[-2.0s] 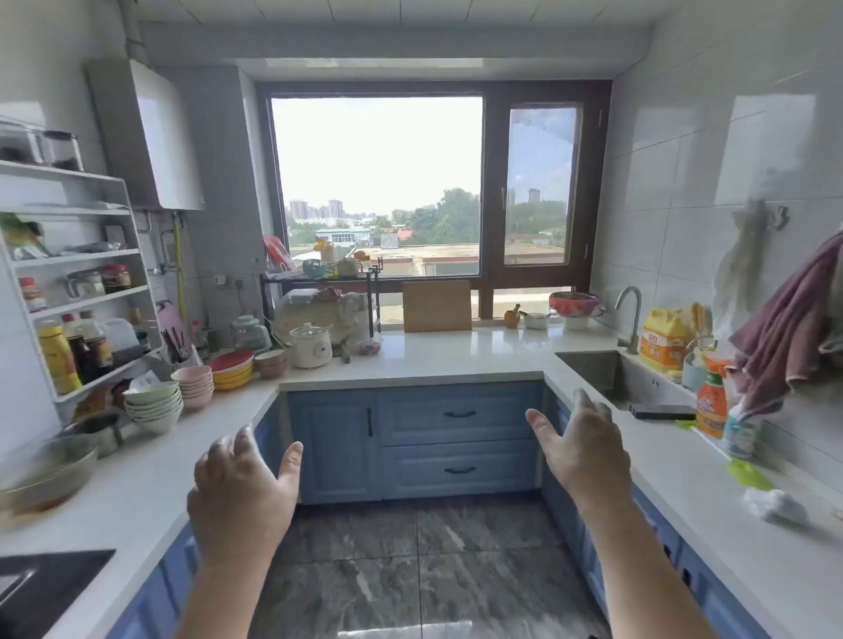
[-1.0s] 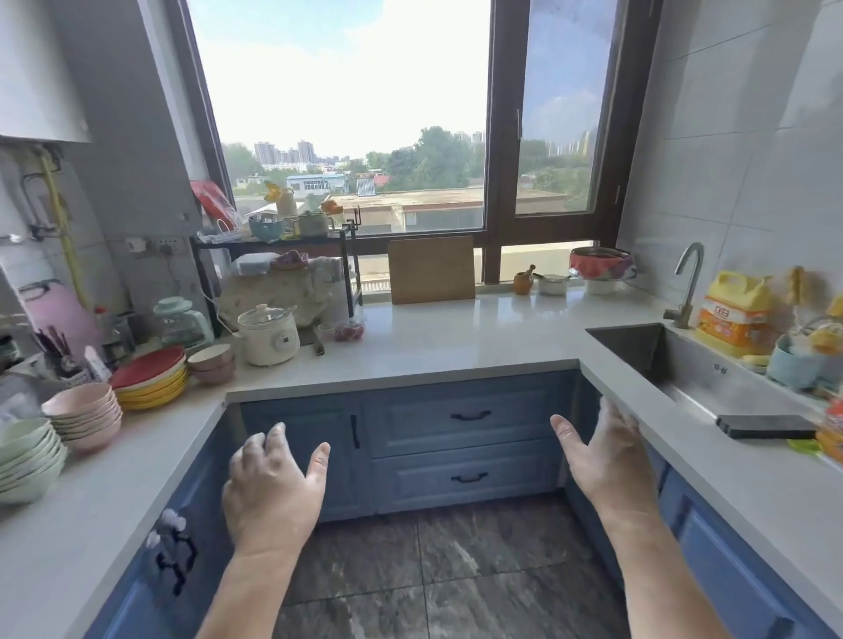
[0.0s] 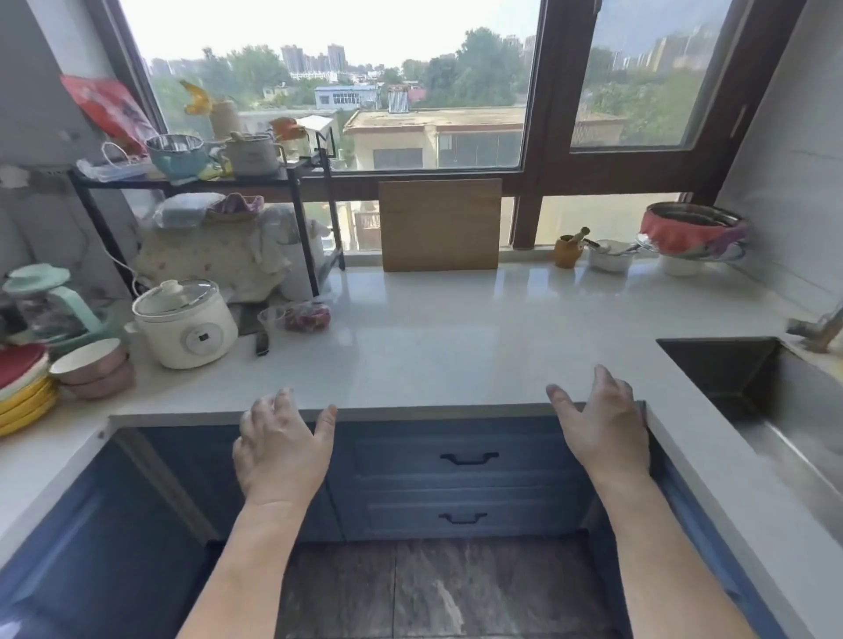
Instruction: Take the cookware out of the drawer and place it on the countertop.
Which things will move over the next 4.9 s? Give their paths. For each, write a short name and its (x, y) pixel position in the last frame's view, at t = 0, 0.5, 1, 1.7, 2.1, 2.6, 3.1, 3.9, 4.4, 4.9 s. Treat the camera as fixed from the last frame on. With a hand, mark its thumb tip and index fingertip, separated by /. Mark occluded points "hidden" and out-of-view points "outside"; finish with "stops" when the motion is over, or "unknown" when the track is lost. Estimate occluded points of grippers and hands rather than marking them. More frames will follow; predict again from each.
blue drawer with wire rack: (468, 456) (468, 456) (468, 456) (469, 462) (472, 465) (475, 475) (475, 487) (484, 539) stops
left hand: (326, 403)/(280, 388) (358, 391)/(329, 381) (383, 441)/(361, 433) (393, 450)/(372, 444) (396, 443)/(372, 433) (388, 449)/(366, 434) (391, 463)/(357, 454) (384, 537)/(348, 519) (396, 548)/(348, 545) (406, 557)/(379, 559)
right hand: (554, 385)/(601, 369) (504, 398)/(539, 393) (464, 451)/(486, 444) (454, 466)/(467, 465) (454, 476)/(467, 471) (456, 489)/(469, 482) (521, 457)/(562, 446) (545, 515)/(593, 505) (553, 540)/(597, 560) (572, 564)/(597, 578)

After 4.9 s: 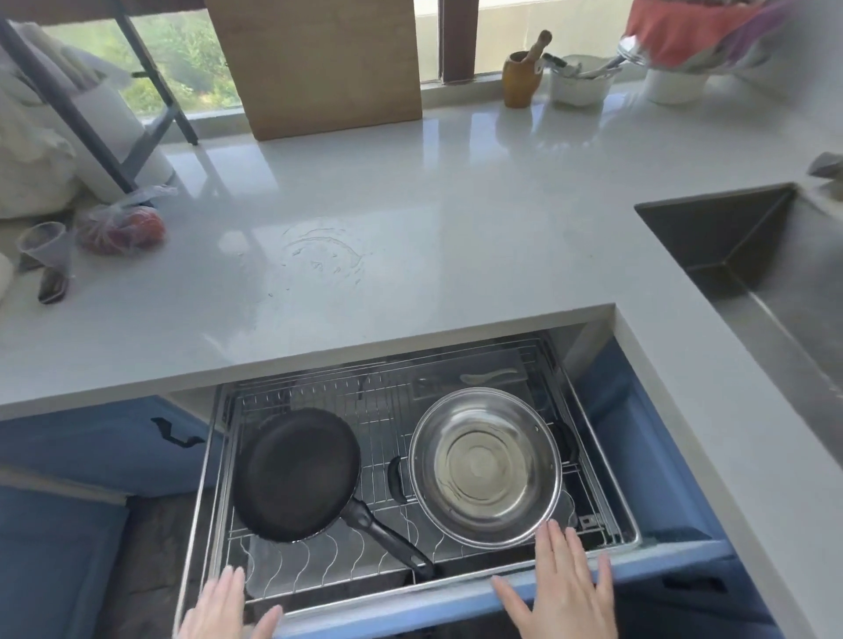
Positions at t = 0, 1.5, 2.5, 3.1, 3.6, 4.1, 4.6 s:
stainless steel two-handled pot: (483, 466) (473, 460) (520, 469) (512, 306) (504, 244) (505, 221) (505, 221)
left hand: (276, 580)/(255, 568) (421, 514)/(401, 426) (428, 537)/(422, 398) (428, 343)/(439, 256) (427, 262)/(428, 213) (370, 308)/(351, 252) (283, 538)/(232, 476)
right hand: (500, 563)/(537, 550) (536, 508)/(530, 414) (637, 537)/(599, 396) (609, 351)/(588, 261) (571, 272)/(563, 214) (512, 300)/(533, 228) (380, 494)/(379, 423)

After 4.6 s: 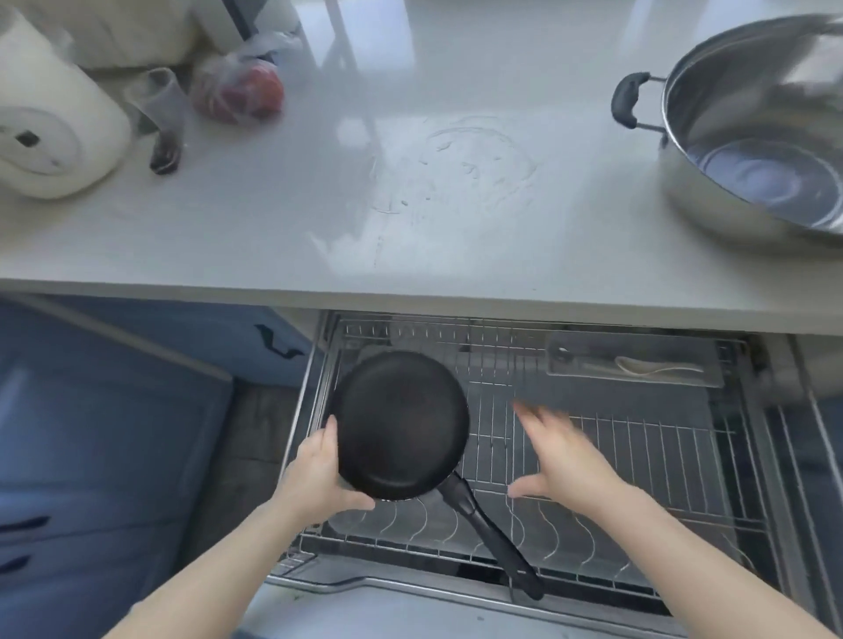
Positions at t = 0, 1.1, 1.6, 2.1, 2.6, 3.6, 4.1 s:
black frying pan: (399, 424) (406, 414) (426, 416) (477, 459) (527, 348) (396, 141) (394, 140)
left hand: (379, 501)/(332, 410) (381, 490)/(340, 400) (392, 508)/(349, 403) (432, 585)/(382, 432) (461, 477)/(388, 305) (339, 213)/(324, 125) (341, 261)/(286, 185)
right hand: (503, 492)/(512, 397) (460, 464)/(447, 368) (505, 457)/(466, 359) (590, 533)/(546, 365) (676, 453)/(629, 246) (481, 174)/(459, 104) (517, 229)/(541, 132)

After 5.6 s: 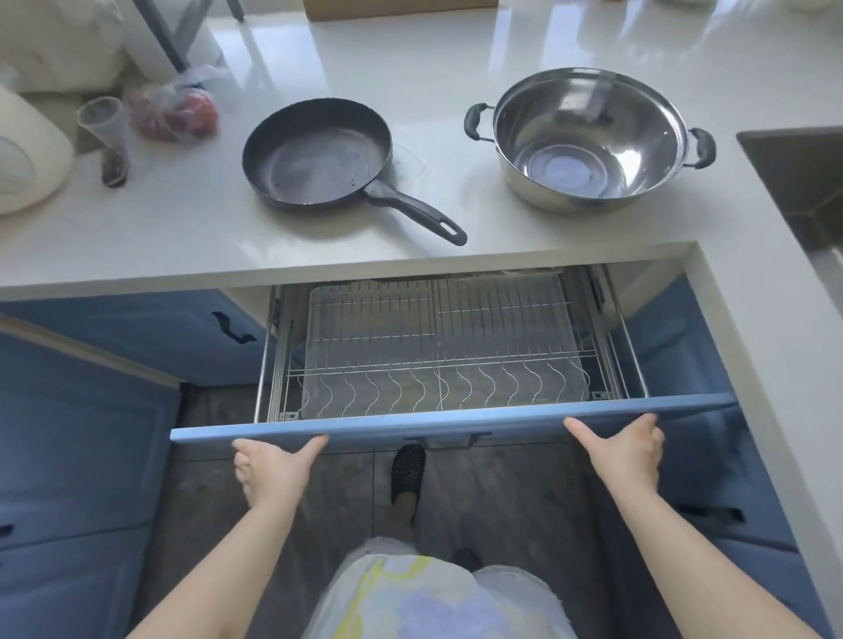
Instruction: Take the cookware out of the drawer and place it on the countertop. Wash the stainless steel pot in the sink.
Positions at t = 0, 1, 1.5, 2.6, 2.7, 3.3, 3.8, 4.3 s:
blue drawer with wire rack: (448, 395) (430, 288) (434, 287) hidden hidden hidden hidden hidden
stainless steel two-handled pot: (589, 140) (589, 140) (589, 140) (570, 161) (563, 168) (640, 142) outside (834, 289)
left hand: (323, 437)/(252, 451) (329, 290)/(283, 295) (335, 308)/(302, 280) (532, 151)/(557, 53) (516, 159)/(518, 67) (584, 116)/(617, 35) (837, 123)/outside (795, 229)/outside
right hand: (569, 420)/(639, 422) (535, 279)/(587, 283) (584, 273)/(659, 274) (672, 180)/(690, 99) (669, 179)/(681, 100) (745, 158)/(784, 67) outside outside

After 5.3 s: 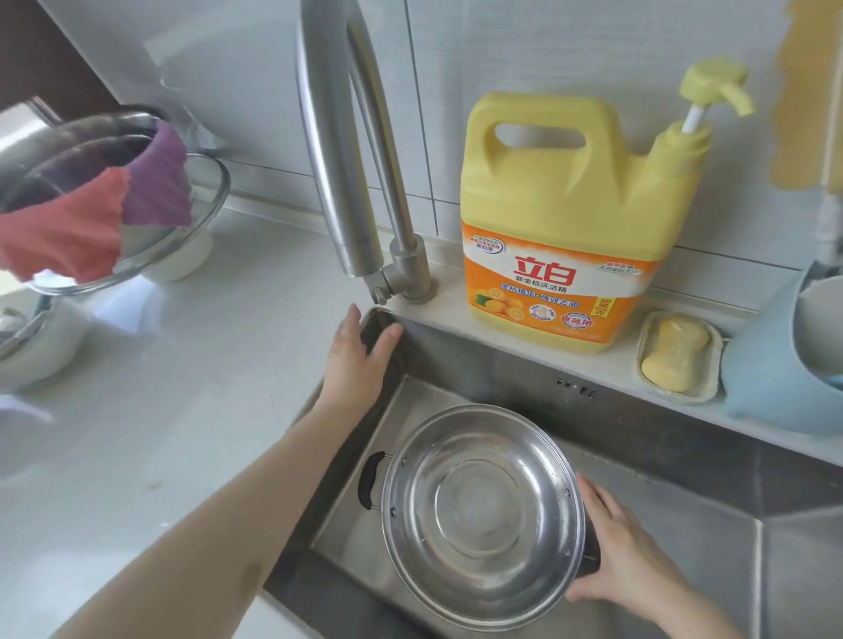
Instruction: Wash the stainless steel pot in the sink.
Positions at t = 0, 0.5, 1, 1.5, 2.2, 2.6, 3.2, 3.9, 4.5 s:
stainless steel two-handled pot: (482, 515) (481, 514) (481, 514) (480, 515) (442, 474) (500, 452) (447, 424) (617, 433) (562, 448)
left hand: (397, 324)/(364, 316) (370, 297)/(381, 303) (391, 518)/(383, 423) (387, 545)/(400, 432) (306, 517)/(351, 358) (354, 558)/(361, 382) (276, 490)/(316, 305) (414, 462)/(327, 389) (414, 512)/(372, 349)
right hand: (556, 595)/(582, 459) (559, 594)/(578, 462) (562, 596)/(574, 465) (564, 596)/(577, 469) (538, 627)/(586, 464) (676, 578)/(623, 340) (556, 596)/(608, 415) outside outside/(821, 437)

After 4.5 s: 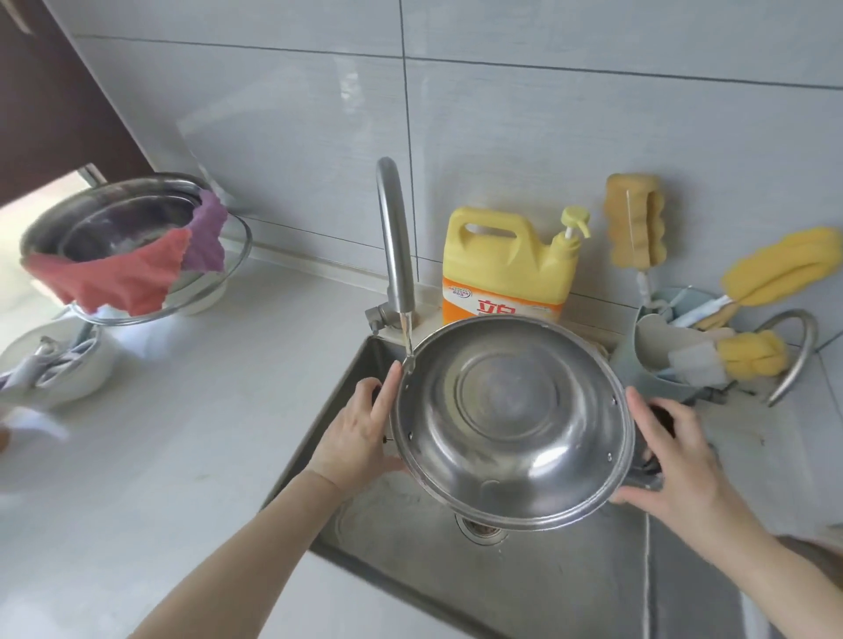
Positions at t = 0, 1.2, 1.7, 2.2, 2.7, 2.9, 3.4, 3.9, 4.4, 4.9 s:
stainless steel two-handled pot: (511, 422) (457, 432) (421, 459) (473, 423) (521, 402) (519, 432) (439, 487) (419, 417) (477, 470) (435, 439)
left hand: (418, 468)/(394, 358) (352, 493)/(360, 366) (310, 484)/(351, 357) (379, 456)/(339, 383) (414, 431)/(368, 362) (421, 481)/(399, 365) (318, 478)/(358, 398) (315, 463)/(323, 332) (346, 506)/(387, 397) (340, 473)/(342, 353)
right hand: (617, 511)/(624, 388) (570, 470)/(530, 328) (515, 537)/(517, 413) (576, 495)/(595, 401) (628, 450)/(672, 389) (631, 510)/(632, 379) (562, 535)/(516, 443) (506, 501)/(527, 380) (608, 511)/(548, 392) (517, 521)/(546, 405)

